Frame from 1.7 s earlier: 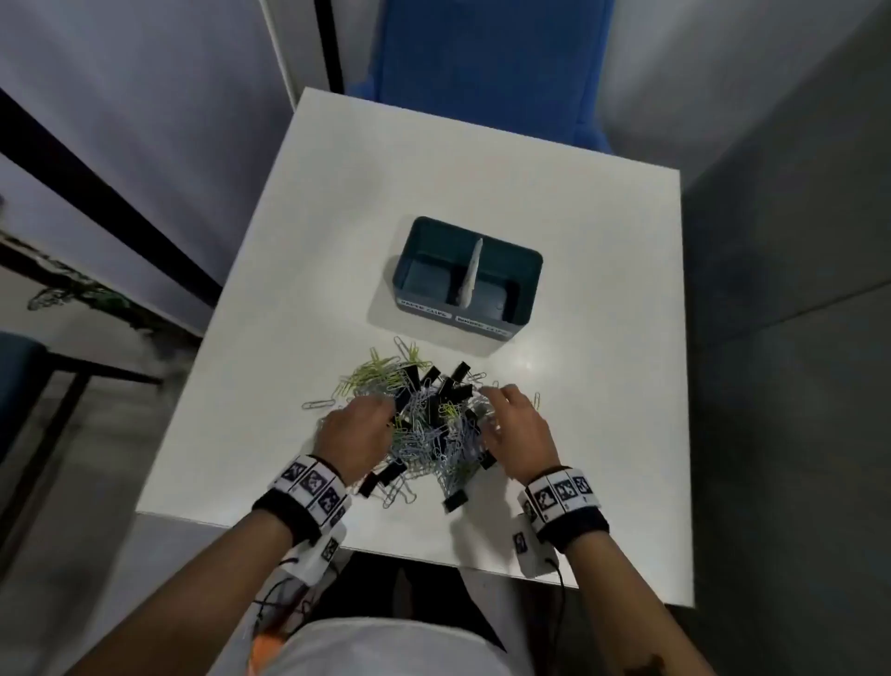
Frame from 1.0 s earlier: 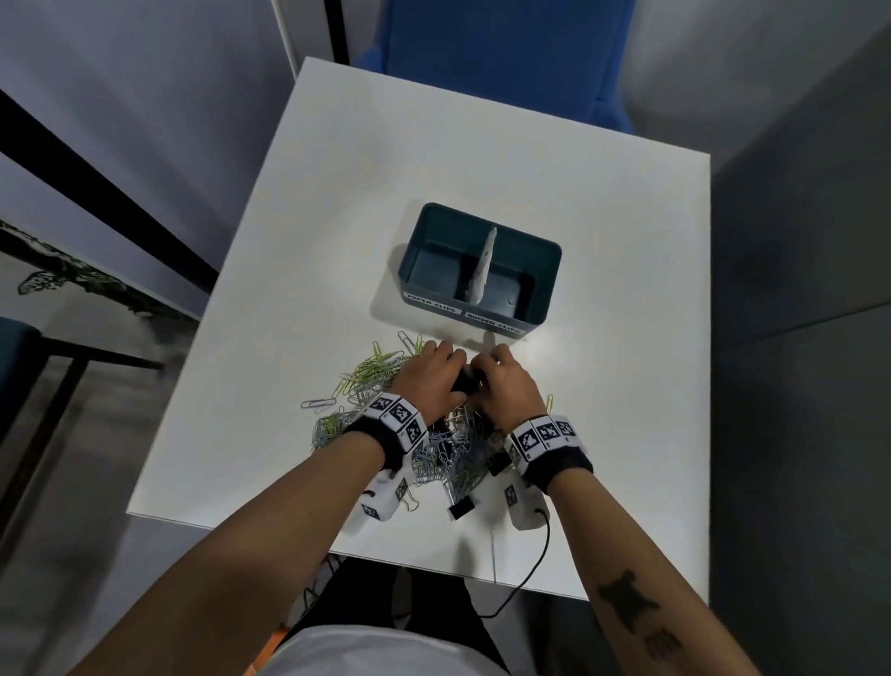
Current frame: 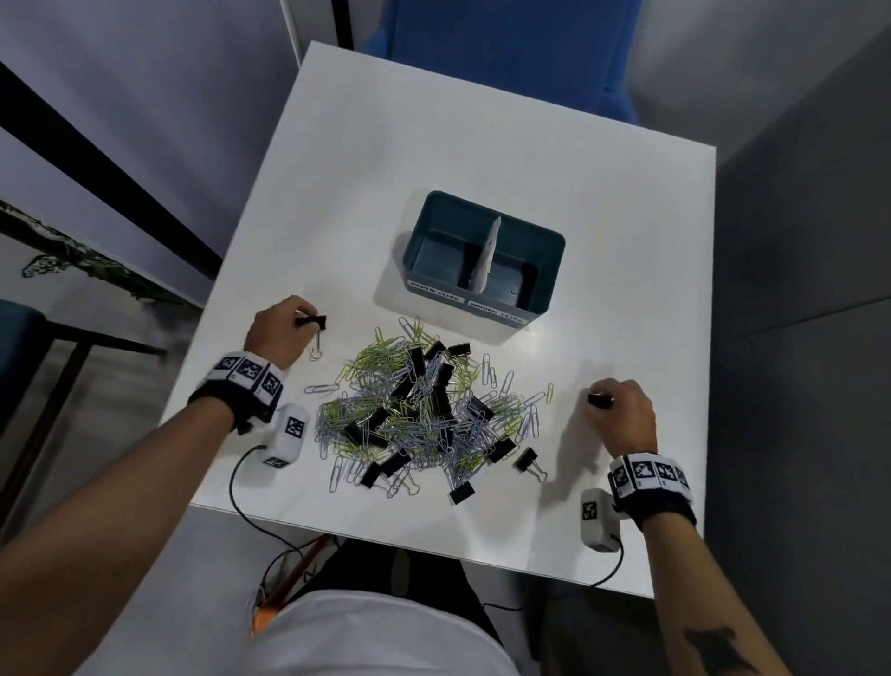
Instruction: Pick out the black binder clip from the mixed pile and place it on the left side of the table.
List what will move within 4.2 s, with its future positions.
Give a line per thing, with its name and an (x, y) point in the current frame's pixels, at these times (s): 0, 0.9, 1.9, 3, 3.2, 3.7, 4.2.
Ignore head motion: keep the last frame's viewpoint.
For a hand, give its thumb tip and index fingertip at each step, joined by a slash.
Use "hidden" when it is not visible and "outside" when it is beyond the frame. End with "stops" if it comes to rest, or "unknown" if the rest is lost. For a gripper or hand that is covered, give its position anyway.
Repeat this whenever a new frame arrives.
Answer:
black binder clip: (416, 361) (426, 369) (408, 362) (338, 347) (365, 355) (372, 369) (366, 364)
black binder clip: (501, 449) (505, 442) (504, 438) (584, 433) stops
left hand: (316, 326)/(314, 317) (427, 381)/(427, 364) (396, 367)/(387, 369) (345, 358)/(332, 345) (370, 367)/(359, 355) (376, 375)/(365, 369) (366, 367)/(361, 366)
right hand: (590, 399)/(591, 395) (499, 454)/(508, 437) (490, 445)/(499, 429) (505, 427)/(508, 411) (421, 414)/(427, 385) (402, 410)/(406, 395) (468, 396)/(462, 389)

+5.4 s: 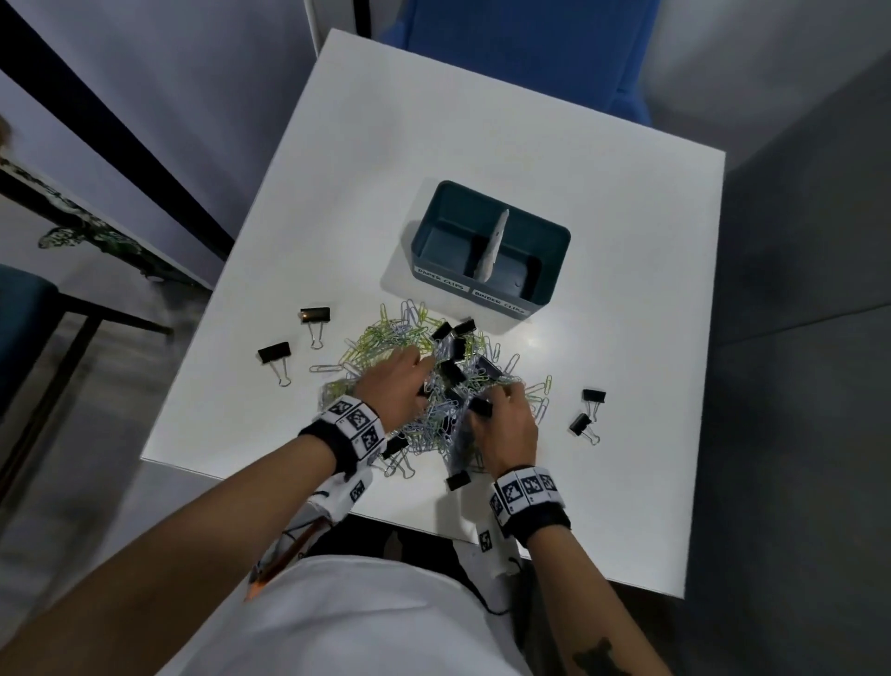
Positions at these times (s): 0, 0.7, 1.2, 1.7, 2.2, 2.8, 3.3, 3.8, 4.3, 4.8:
black binder clip: (423, 390) (349, 328) (290, 328) (282, 326) stops
black binder clip: (441, 332) (441, 332) (441, 332) (447, 333) (452, 333) (376, 316) (309, 301) (316, 279) stops
black binder clip: (480, 407) (511, 389) (575, 388) (572, 396) stops
black binder clip: hidden (490, 373) (490, 373) (490, 373) (467, 386) (563, 393) (590, 405) (620, 406) stops
left hand: (423, 404)/(429, 363) (374, 329)/(368, 322) (296, 313)/(289, 307) (439, 347)/(470, 315) (434, 341)/(447, 332) (381, 324)/(383, 315) (306, 309)/(306, 299) (378, 355)/(386, 334) (415, 372)/(441, 337) (435, 359)/(435, 339)
right hand: (471, 416)/(483, 400) (495, 400)/(504, 374) (561, 394)/(571, 374) (521, 391)/(524, 370) (467, 399)/(467, 381) (557, 400)/(558, 385) (598, 416)/(586, 399) (559, 409)/(567, 409) (476, 422)/(482, 389) (473, 412)/(472, 401)

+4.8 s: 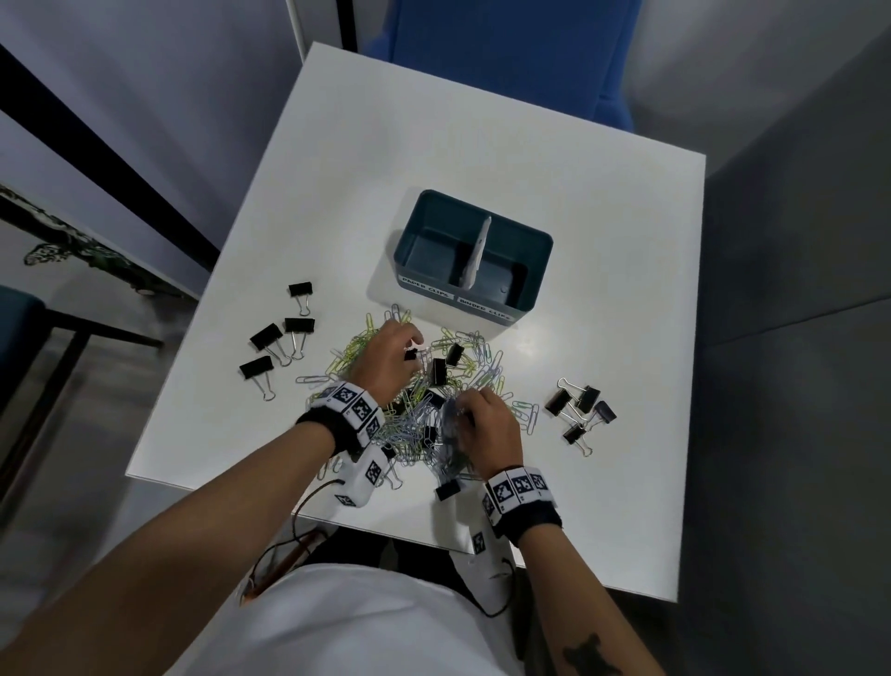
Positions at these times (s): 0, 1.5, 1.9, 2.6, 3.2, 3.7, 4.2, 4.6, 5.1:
black binder clip: (411, 354) (257, 413) stops
black binder clip: (355, 467) (355, 467) (355, 467) (391, 441) (294, 376) (306, 396) (330, 394) (351, 382) (348, 377)
black binder clip: (466, 415) (589, 412) (575, 416) stops
black binder clip: (447, 489) (447, 489) (447, 489) (440, 459) (446, 451) (465, 452) (581, 426) (595, 411) (597, 422)
left hand: (421, 367)/(420, 347) (362, 428)/(363, 378) (357, 464)/(358, 434) (388, 458)/(396, 431) (308, 389)/(293, 370) (309, 412)/(309, 396) (320, 401)/(351, 386) (350, 392)/(365, 382) (339, 375)/(345, 367)
right hand: (460, 419)/(459, 408) (582, 417)/(594, 404) (487, 476)/(490, 453) (452, 471)/(447, 458) (442, 464)/(448, 449) (459, 459)/(458, 437) (571, 430)/(573, 412) (593, 419)/(590, 396) (578, 453)/(580, 443)

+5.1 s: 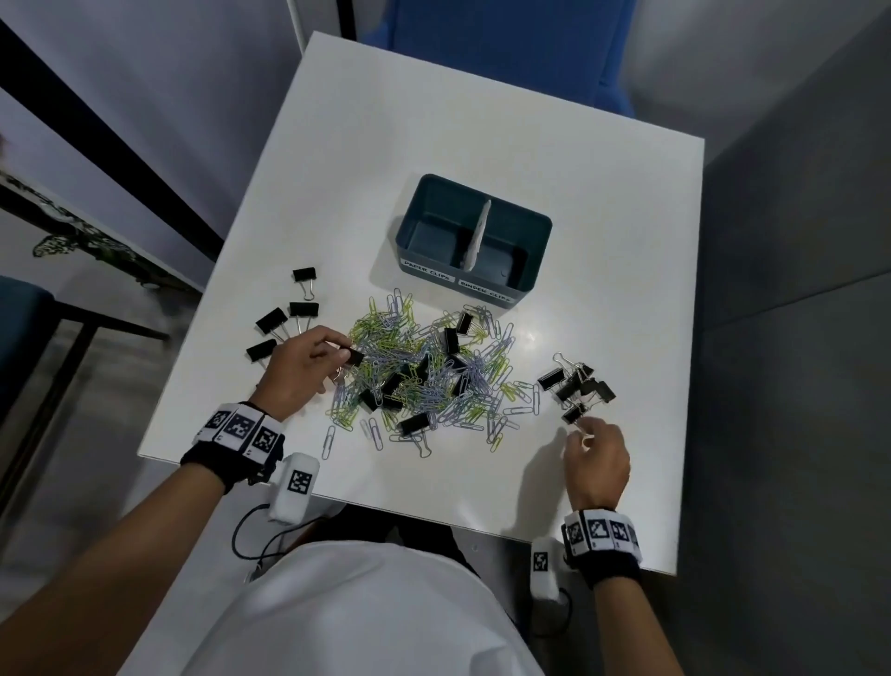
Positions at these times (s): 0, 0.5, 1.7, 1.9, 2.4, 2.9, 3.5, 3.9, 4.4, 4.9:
black binder clip: (352, 357) (383, 361) (438, 358) (441, 360) (431, 357) (365, 345) (316, 360) (286, 370) stops
black binder clip: (450, 342) (450, 342) (450, 342) (450, 342) (450, 342) (450, 342) (450, 342) (450, 342) (404, 328) (360, 315)
black binder clip: (464, 322) (464, 322) (464, 322) (464, 322) (464, 322) (464, 322) (464, 322) (471, 332) (479, 343) (507, 348)
left hand: (344, 355)/(349, 347) (373, 367)/(389, 351) (429, 357)/(447, 353) (439, 357)/(463, 355) (440, 340)/(447, 349) (364, 331)/(359, 333) (328, 375)/(321, 357) (429, 363)/(433, 331) (444, 355)/(455, 340) (375, 321)/(369, 319)
right hand: (578, 432)/(580, 421) (500, 456)/(492, 434) (457, 364)/(448, 369) (455, 370)/(442, 365) (442, 367)/(433, 371) (459, 380)/(454, 378) (468, 361)/(460, 340) (466, 351)/(459, 326) (474, 355)/(481, 345) (494, 355)/(497, 344)

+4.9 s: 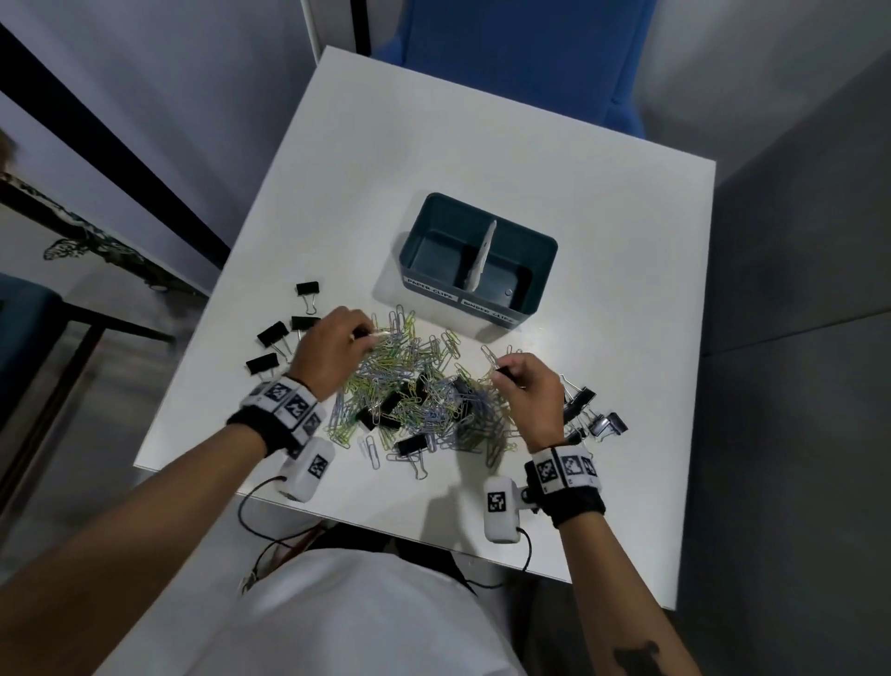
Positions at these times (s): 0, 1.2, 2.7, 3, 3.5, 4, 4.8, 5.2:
black binder clip: (361, 333) (313, 342) stops
black binder clip: hidden hidden (386, 421) (386, 421) (393, 424) (360, 416) (304, 402) (302, 400)
black binder clip: (507, 374) (485, 401) (592, 410) stops
black binder clip: (411, 445) (411, 445) (411, 445) (411, 445) (406, 451) (445, 430) (570, 455) (564, 463)
left hand: (375, 339)/(370, 337) (456, 392)/(453, 400) (345, 452)/(322, 416) (363, 441)/(357, 432) (392, 440)/(396, 406) (379, 413)/(397, 386) (305, 418)/(306, 394) (379, 454)/(383, 404)
right hand: (495, 378)/(498, 367) (486, 393)/(489, 380) (510, 465)/(542, 434) (484, 451)/(500, 419) (408, 470)/(409, 447) (432, 438)/(440, 422) (557, 454)/(562, 446) (508, 444)/(521, 421)

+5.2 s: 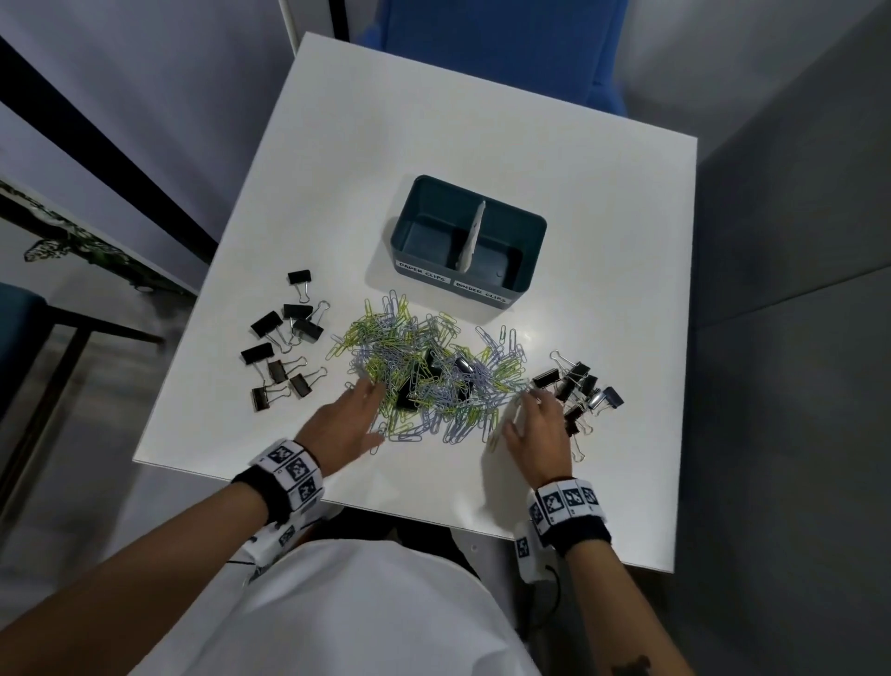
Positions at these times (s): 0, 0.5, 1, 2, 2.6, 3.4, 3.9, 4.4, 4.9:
black binder clip: (405, 399) (415, 392) (419, 376) (326, 345) (312, 349) (295, 353) stops
black binder clip: hidden hidden hidden (414, 383) (414, 383) (413, 386) (401, 358) (311, 327) (271, 331)
black binder clip: (464, 390) (463, 393) (463, 397) (473, 363) (579, 379) (582, 395) stops
black binder clip: hidden hidden hidden (442, 347) (442, 347) (442, 347) (438, 354) (458, 360) (484, 355)
left hand: (379, 437)/(381, 389) (410, 416)/(409, 377) (426, 393)/(422, 361) (337, 350)/(338, 344) (317, 360)/(318, 344) (410, 394)/(408, 380) (404, 364)/(401, 356) (317, 338)/(316, 339) (267, 337)/(264, 337)
right hand: (506, 421)/(518, 399) (482, 420)/(492, 396) (456, 412)/(467, 385) (464, 378)/(473, 358) (573, 391)/(578, 380) (454, 393)/(465, 383) (447, 389)/(438, 350) (454, 370)/(455, 350) (481, 360)/(479, 348)

